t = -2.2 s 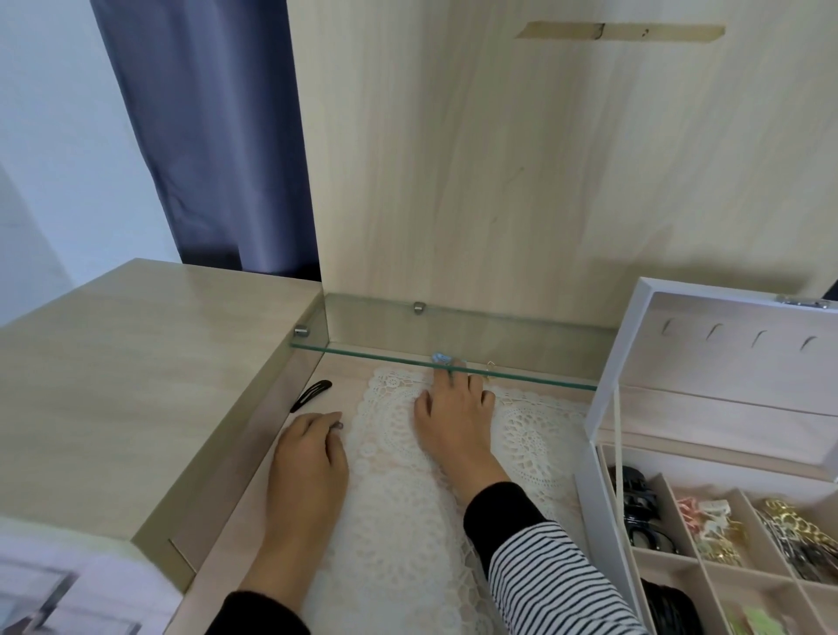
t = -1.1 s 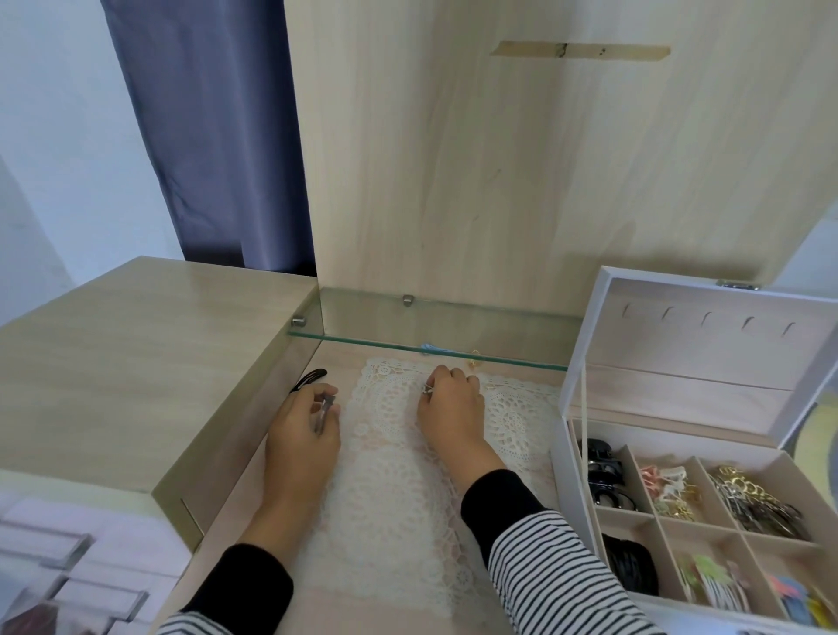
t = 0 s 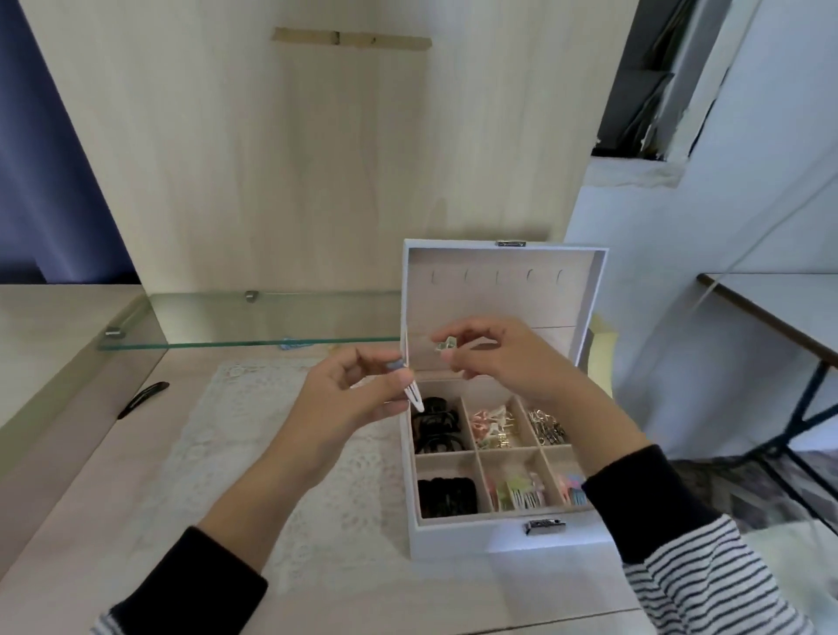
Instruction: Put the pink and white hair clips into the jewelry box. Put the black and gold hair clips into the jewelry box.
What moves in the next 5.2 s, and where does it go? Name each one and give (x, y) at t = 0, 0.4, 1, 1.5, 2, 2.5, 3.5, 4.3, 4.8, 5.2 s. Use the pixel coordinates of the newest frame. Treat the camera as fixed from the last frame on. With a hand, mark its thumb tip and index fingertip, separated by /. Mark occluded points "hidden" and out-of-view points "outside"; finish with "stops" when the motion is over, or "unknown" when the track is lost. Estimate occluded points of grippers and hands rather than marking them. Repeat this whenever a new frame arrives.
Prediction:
white snap hair clip: (410, 389) (536, 450) hidden hidden hidden hidden hidden hidden hidden hidden
small pale decorated metal hair clip: (446, 344) (526, 368) (548, 375) (543, 379) (513, 394) (516, 431) hidden hidden hidden hidden
black snap hair clip: (143, 398) (143, 398) (143, 398) (143, 398) (143, 398) (143, 398) (143, 398) (143, 398) (156, 405) (178, 398)
gold hair clip: (339, 347) (339, 347) (339, 347) (339, 347) (339, 347) (339, 347) (339, 347) (339, 347) (336, 343) (317, 370)
left hand: (408, 378)/(401, 361) (544, 431)/(538, 417) (615, 469)/(587, 445) (595, 460)/(580, 433) (477, 430)/(461, 415) (456, 452)/(449, 417) (275, 417)/(265, 391) (193, 408)/(164, 388) (173, 422)/(178, 395) (167, 408)/(183, 392)
right hand: (441, 355)/(431, 340) (526, 374)/(518, 364) (550, 381)/(540, 368) (547, 386)/(547, 375) (519, 391)/(514, 387) (521, 424)/(506, 428) (319, 392)/(317, 361) (297, 378)/(330, 344) (310, 361)/(332, 350) (316, 384)/(315, 366)

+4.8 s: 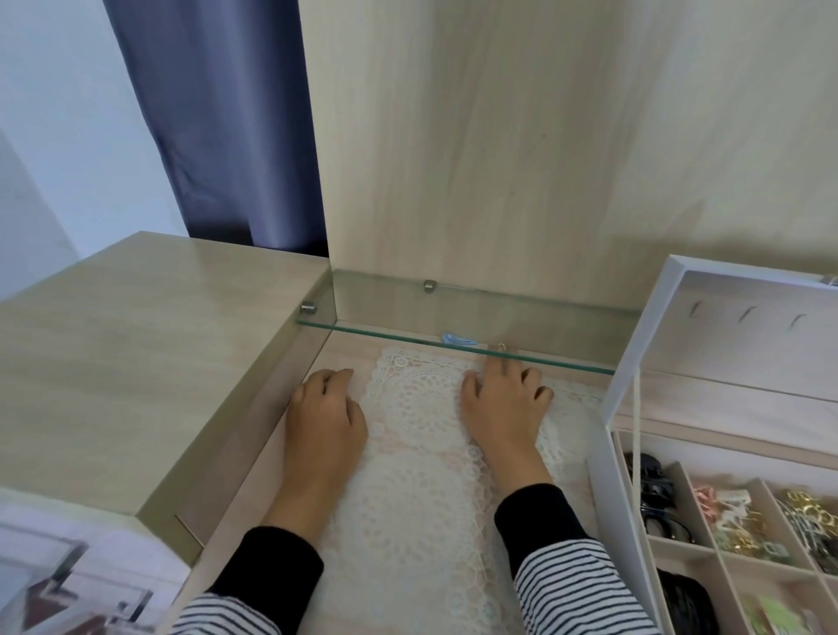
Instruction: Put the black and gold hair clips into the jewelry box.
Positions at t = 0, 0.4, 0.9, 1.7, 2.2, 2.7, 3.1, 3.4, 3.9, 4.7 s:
black snap hair clip: (326, 384) (347, 382) (348, 395) (465, 384) (722, 460) (779, 565) (732, 565) (725, 579) hidden hidden
gold hair clip: (499, 350) (475, 375) (458, 400) (507, 381) (740, 415) (770, 467) (716, 483) (711, 484) (712, 484) (722, 483)
left hand: (340, 406)/(345, 377) (339, 391)/(351, 376) (349, 396)/(350, 381) (457, 387)/(468, 360) (705, 440)/(701, 410) (759, 524)/(750, 505) (717, 559)/(724, 542) (702, 574)/(712, 559) (675, 565)/(670, 546) (694, 554)/(698, 556)
right hand: (476, 368)/(497, 357) (479, 394)/(480, 374) (470, 411)/(452, 397) (513, 384)/(498, 367) (759, 415)/(761, 410) (794, 469)/(792, 465) (733, 481)/(729, 484) (734, 474)/(716, 468) (741, 472)/(713, 461) (748, 476)/(729, 470)

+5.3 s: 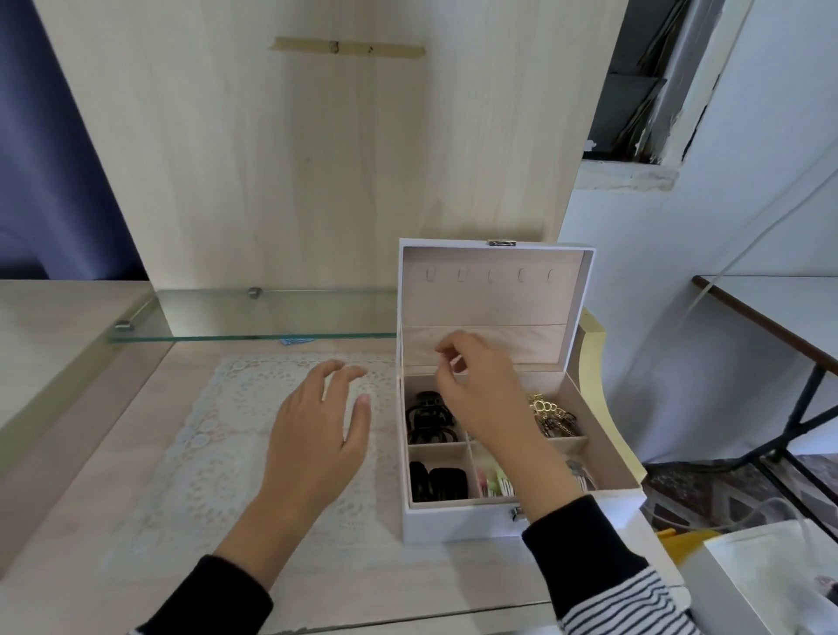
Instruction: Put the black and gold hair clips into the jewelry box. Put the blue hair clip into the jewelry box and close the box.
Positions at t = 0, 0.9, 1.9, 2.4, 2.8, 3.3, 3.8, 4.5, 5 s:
blue hair clip: (296, 340) (296, 340) (277, 361) (266, 372) (286, 380) (323, 395) (479, 382) (579, 453) (589, 472)
left hand: (362, 397)/(363, 375) (224, 403)/(216, 374) (212, 402)/(207, 373) (213, 404)/(207, 374) (211, 414)/(223, 416) (320, 410)/(314, 387) (410, 370)/(409, 367) (417, 378)/(417, 349) (423, 376)/(414, 344)
right hand: (439, 360)/(433, 350) (289, 393)/(316, 361) (266, 350)/(276, 344) (273, 371)/(271, 363) (289, 390)/(278, 388) (327, 372)/(313, 381) (482, 367)/(473, 363) (570, 433)/(561, 432) (573, 445)/(567, 442)

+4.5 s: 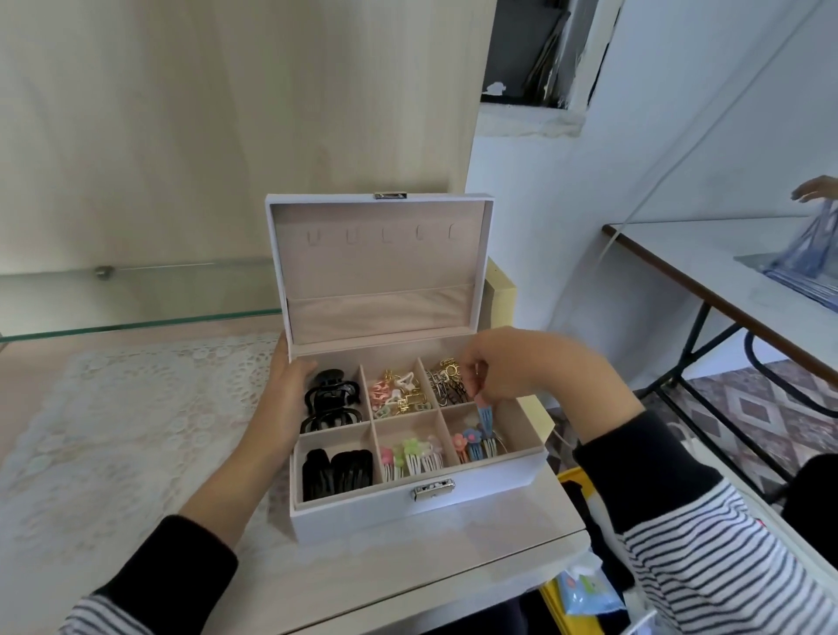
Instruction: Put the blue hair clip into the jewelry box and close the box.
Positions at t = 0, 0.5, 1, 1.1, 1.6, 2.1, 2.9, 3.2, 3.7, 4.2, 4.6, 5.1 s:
blue hair clip: (486, 419) (499, 436) (500, 437) (500, 437) (500, 437) (500, 437) (500, 437) (500, 437) (500, 437) hidden hidden hidden
left hand: (314, 357)/(315, 324) (321, 354)/(312, 318) (297, 341)/(340, 343) (297, 343)/(337, 339) (286, 345)/(291, 323) (294, 347)/(291, 323) (322, 357)/(286, 350) (330, 367)/(311, 377) (316, 396)/(300, 392) (258, 403)/(290, 390) (309, 405)/(306, 391) (319, 427)/(316, 406)
right hand: (480, 397)/(471, 397) (486, 408)/(480, 406) (468, 355)/(454, 361) (465, 341)/(452, 339) (478, 282)/(482, 276) (475, 258)/(465, 256) (527, 250)/(497, 263) (536, 284)/(512, 277) (520, 315)/(515, 336) (498, 355)/(505, 372) (504, 361)/(498, 381) (506, 376)/(495, 385)

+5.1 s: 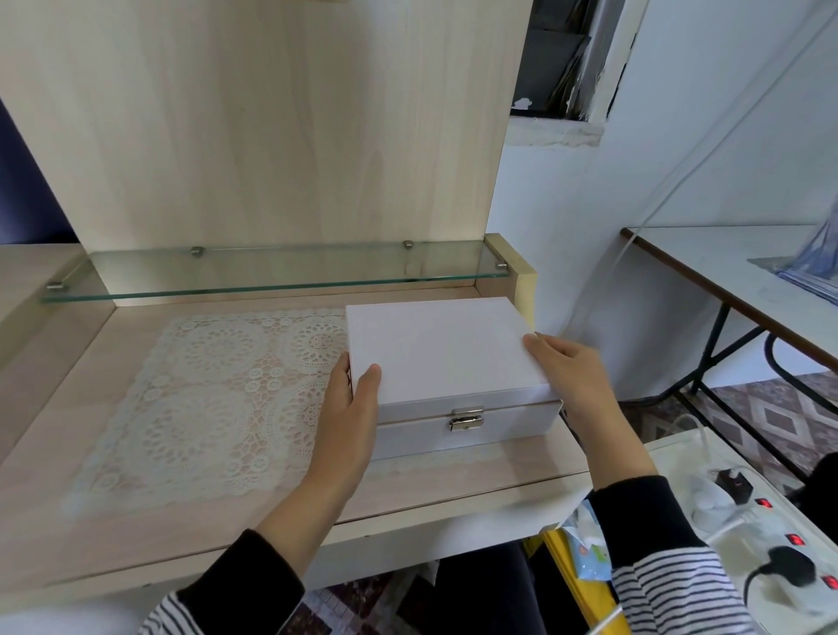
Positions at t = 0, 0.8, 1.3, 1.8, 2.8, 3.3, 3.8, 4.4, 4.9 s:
white jewelry box: (450, 376) (451, 375) (451, 378) (451, 376) (433, 341) (436, 331) (435, 321) (434, 301) (434, 300)
left hand: (378, 364)/(379, 345) (375, 371)/(361, 338) (375, 374)/(359, 344) (372, 372)/(350, 346) (361, 336)/(348, 315) (396, 375)/(351, 312) (387, 362)/(355, 300) (388, 339)/(361, 286) (390, 338)/(363, 285)
right hand: (527, 338)/(518, 344) (527, 341)/(524, 338) (528, 341)/(515, 354) (530, 352)/(513, 355) (503, 320)/(490, 324) (472, 366)/(518, 301) (472, 350)/(507, 302) (470, 327)/(505, 286) (468, 327)/(507, 289)

